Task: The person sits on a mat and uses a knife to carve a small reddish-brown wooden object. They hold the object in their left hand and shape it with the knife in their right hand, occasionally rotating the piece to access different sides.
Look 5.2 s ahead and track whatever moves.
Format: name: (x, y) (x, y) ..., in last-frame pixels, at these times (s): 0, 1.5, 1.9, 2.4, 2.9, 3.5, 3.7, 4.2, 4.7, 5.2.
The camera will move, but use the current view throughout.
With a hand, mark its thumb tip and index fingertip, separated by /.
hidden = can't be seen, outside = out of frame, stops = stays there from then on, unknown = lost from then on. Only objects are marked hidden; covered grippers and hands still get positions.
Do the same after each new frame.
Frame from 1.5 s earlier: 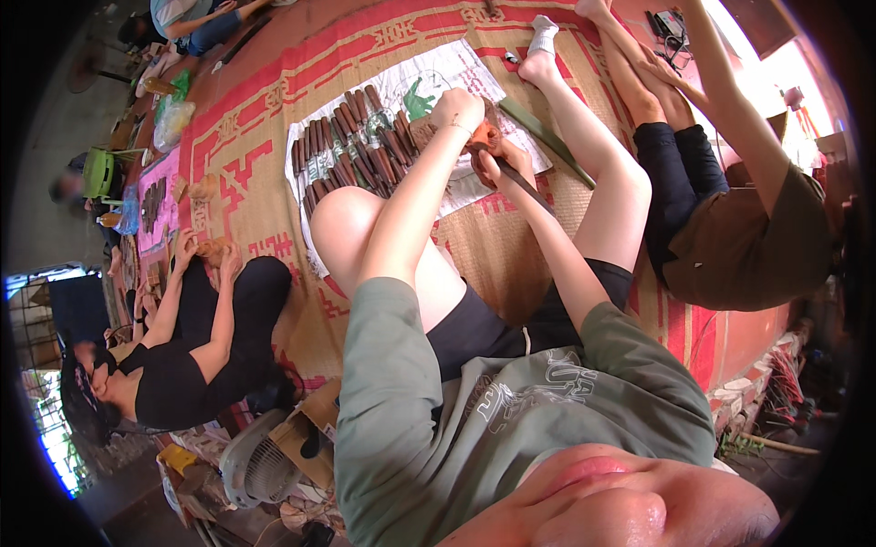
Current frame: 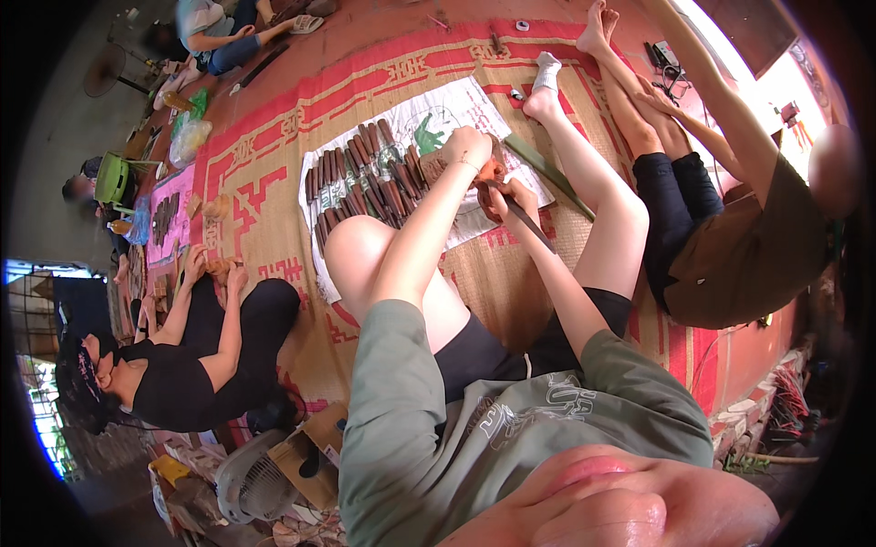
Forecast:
reddish-brown wooden figurine: (490, 171) (495, 191) (495, 191) (492, 192) (490, 192) (485, 178) stops
long dark carving knife: (527, 222) (541, 255) (541, 253) (540, 253) (539, 252) (523, 214) (520, 225) (509, 224) (517, 226) (516, 231)
right hand: (493, 192)/(503, 195) (514, 234)/(523, 235) (513, 234)/(523, 237) (512, 235)/(522, 238) (511, 234)/(519, 235) (495, 193)/(506, 193) (495, 200)/(506, 200) stops

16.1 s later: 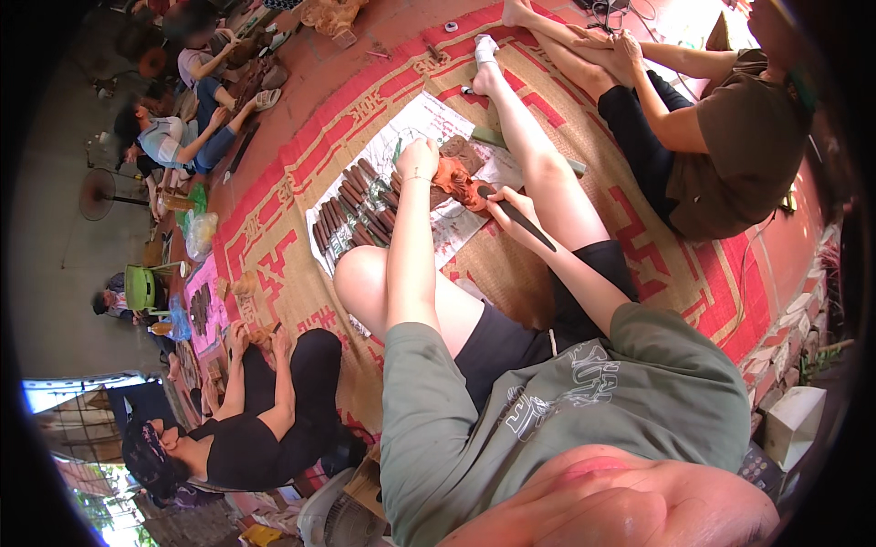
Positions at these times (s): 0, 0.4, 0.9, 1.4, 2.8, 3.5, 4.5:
reddish-brown wooden figurine: (456, 181) (466, 187) (463, 197) (455, 193) (465, 185) (459, 211) (453, 216)
long dark carving knife: (520, 220) (531, 226) (531, 220) (501, 189) (523, 197) (514, 200) (537, 188)
left hand: (430, 139)/(422, 149) (447, 154)/(434, 157) (439, 168)/(436, 166) (429, 164)/(430, 163) (433, 153)/(433, 159) (429, 213)/(421, 221) (450, 216)/(431, 226)
right hand: (492, 204)/(496, 201) (507, 212)/(504, 206) (504, 210)/(511, 206) (471, 186)/(475, 180) (496, 189)/(497, 187) (482, 206)/(487, 205) (503, 198)/(502, 193)

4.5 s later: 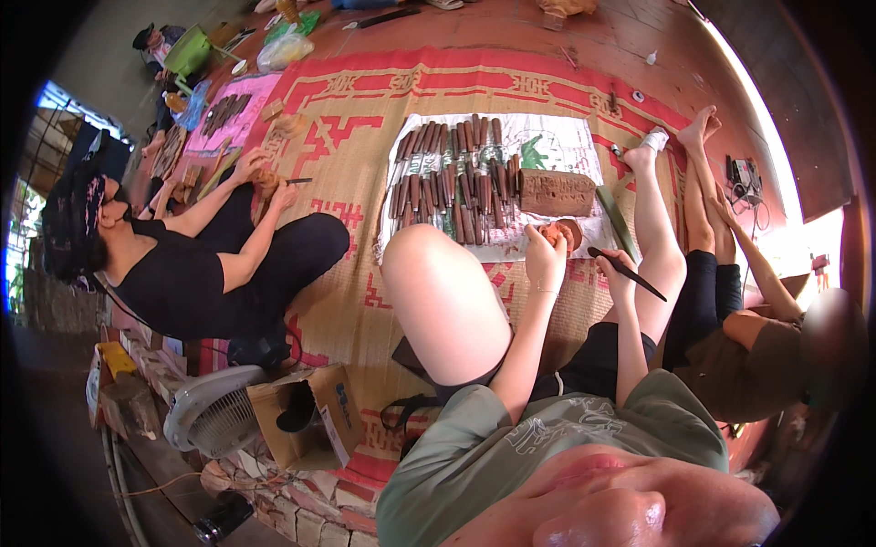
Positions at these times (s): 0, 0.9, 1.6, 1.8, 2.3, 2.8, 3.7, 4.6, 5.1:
long dark carving knife: (628, 273) (623, 268) (633, 264) (628, 264) (598, 230) (599, 229) (591, 218) (585, 208) (590, 200)
left hand: (559, 235)/(535, 228) (571, 251)/(547, 243) (550, 262)/(549, 266) (553, 260)/(556, 256) (548, 265)/(562, 266) (546, 266)/(557, 271) (536, 261)/(548, 265) stops
right hand: (600, 257)/(601, 253) (589, 251)/(590, 246) (606, 251)/(604, 247) (599, 253)/(597, 249) (573, 247)/(580, 248) (572, 249)/(577, 247) (569, 236)/(570, 229) (565, 232)/(566, 224) (568, 227)/(568, 217)

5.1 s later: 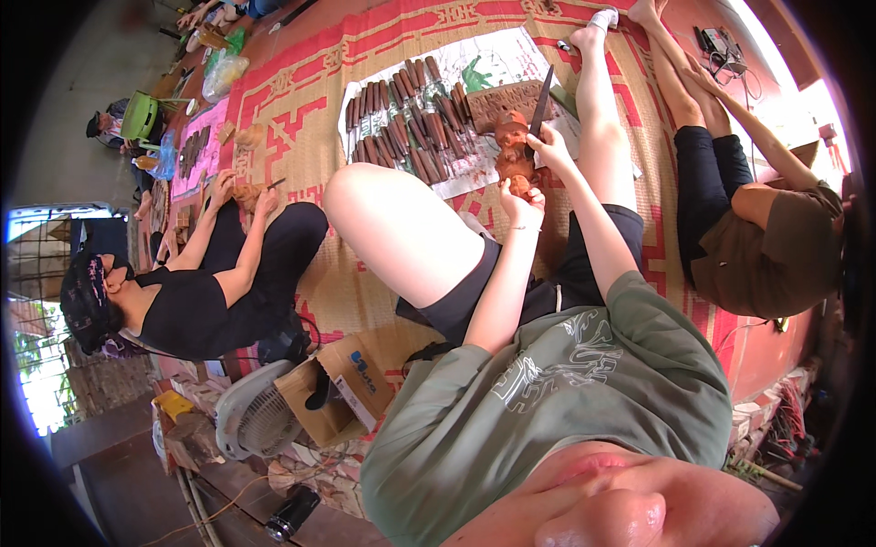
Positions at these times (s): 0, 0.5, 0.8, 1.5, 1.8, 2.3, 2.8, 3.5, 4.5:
long dark carving knife: (541, 104) (530, 108) (533, 105) (541, 105) (538, 104) (531, 116) (532, 105) (511, 115) (523, 110)
right hand: (526, 138)/(524, 128) (521, 143)/(517, 133) (522, 139)/(519, 128) (529, 135)/(528, 130) (528, 135)/(528, 131) (523, 140)/(521, 136) (517, 132)/(516, 124) (507, 150)/(507, 140) (511, 143)/(512, 134)

